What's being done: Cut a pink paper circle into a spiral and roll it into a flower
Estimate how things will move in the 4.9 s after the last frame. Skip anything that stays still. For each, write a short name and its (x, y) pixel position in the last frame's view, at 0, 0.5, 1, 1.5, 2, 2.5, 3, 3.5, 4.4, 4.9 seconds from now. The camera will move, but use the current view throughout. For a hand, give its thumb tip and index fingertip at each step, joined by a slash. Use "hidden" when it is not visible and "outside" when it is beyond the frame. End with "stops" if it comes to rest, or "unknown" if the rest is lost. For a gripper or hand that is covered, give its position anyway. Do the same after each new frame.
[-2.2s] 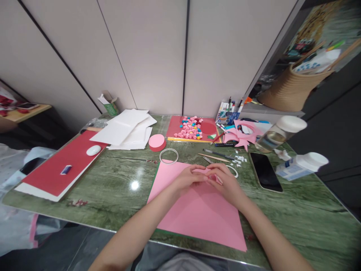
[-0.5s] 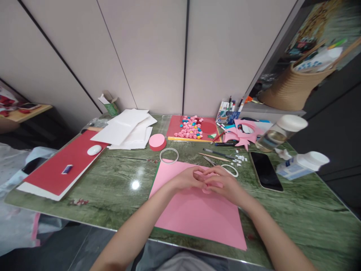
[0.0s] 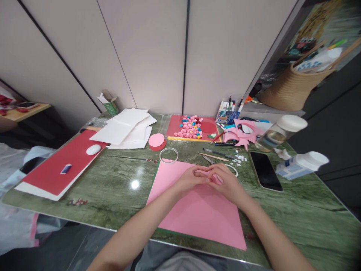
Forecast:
right hand: (208, 180)/(209, 179) (209, 184)/(203, 181) (209, 179)/(209, 177) (207, 185)/(202, 183) (209, 178)/(208, 177) (209, 184)/(205, 180) (210, 178)/(205, 176) (209, 182)/(206, 178) (209, 186)/(204, 182) (209, 180)/(205, 178)

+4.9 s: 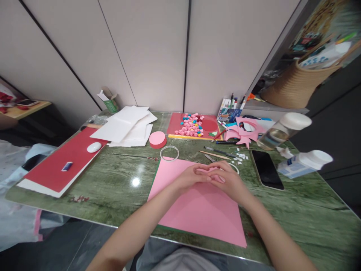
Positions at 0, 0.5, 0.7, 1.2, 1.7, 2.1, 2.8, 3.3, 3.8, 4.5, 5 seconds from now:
left hand: (211, 180)/(212, 169) (210, 181)/(210, 169) (209, 184)/(212, 172) (210, 182)/(210, 170) (209, 186)/(211, 173) (211, 182)/(210, 168) (209, 185)/(211, 170) (210, 181)/(210, 167) (213, 181)/(210, 163) stops
right hand: (210, 178)/(206, 176) (210, 182)/(206, 177) (210, 184)/(205, 180) (211, 179)/(207, 178) (210, 185)/(205, 182) (212, 179)/(209, 178) (211, 183)/(207, 181) (213, 180)/(211, 179) (219, 176)/(216, 170) (216, 174)/(213, 172) (216, 175)/(213, 173)

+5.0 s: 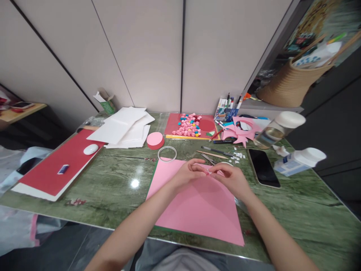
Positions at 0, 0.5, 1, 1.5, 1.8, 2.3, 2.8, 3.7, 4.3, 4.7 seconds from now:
right hand: (212, 174)/(209, 172) (212, 173)/(209, 172) (211, 174)/(209, 171) (212, 174)/(210, 174) (212, 173)/(210, 175) (212, 174)/(208, 171) (211, 175)/(207, 172) (209, 174)/(208, 174) (210, 174)/(209, 175) (239, 155)/(239, 153)

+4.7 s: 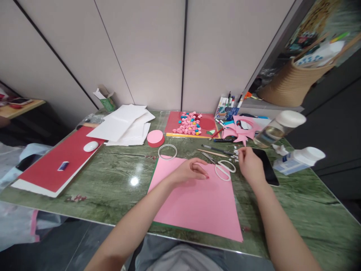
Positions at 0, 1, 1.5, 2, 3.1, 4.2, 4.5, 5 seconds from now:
left hand: (206, 179)/(207, 165) (201, 172)/(205, 164) (201, 174)/(206, 165) (202, 173)/(198, 160) (201, 168)/(196, 163) stops
right hand: (239, 153)/(239, 151) (208, 173)/(207, 167) (207, 172)/(208, 170) (210, 171)/(209, 170) (208, 173)/(207, 171) stops

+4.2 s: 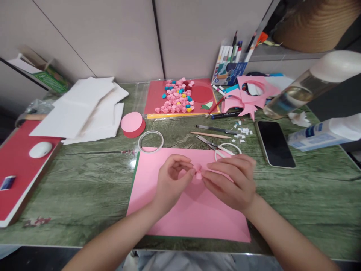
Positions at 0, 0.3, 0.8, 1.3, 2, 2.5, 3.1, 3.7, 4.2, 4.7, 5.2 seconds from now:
rolled pink paper spiral flower: (199, 172) (198, 173) (198, 173) (199, 173) (197, 172) (197, 172) (198, 172) (198, 174) (198, 169) (192, 166) (191, 166)
left hand: (195, 171)/(189, 162) (194, 171)/(189, 162) (195, 172)/(190, 163) (195, 170)/(189, 163) (193, 170)/(189, 162) (193, 172)/(192, 164) (192, 175)/(197, 168) (197, 173)/(196, 163) (197, 172)/(193, 162) (190, 170)/(186, 160) (191, 170)/(186, 157)
right hand: (205, 175)/(206, 175) (204, 176)/(206, 176) (205, 177)/(206, 176) (205, 175)/(206, 175) (204, 174)/(203, 172) (205, 174)/(202, 172) (203, 174)/(202, 172) (200, 177)/(202, 177) (201, 173)/(202, 173) (197, 167)/(196, 169) (196, 169)/(197, 169)

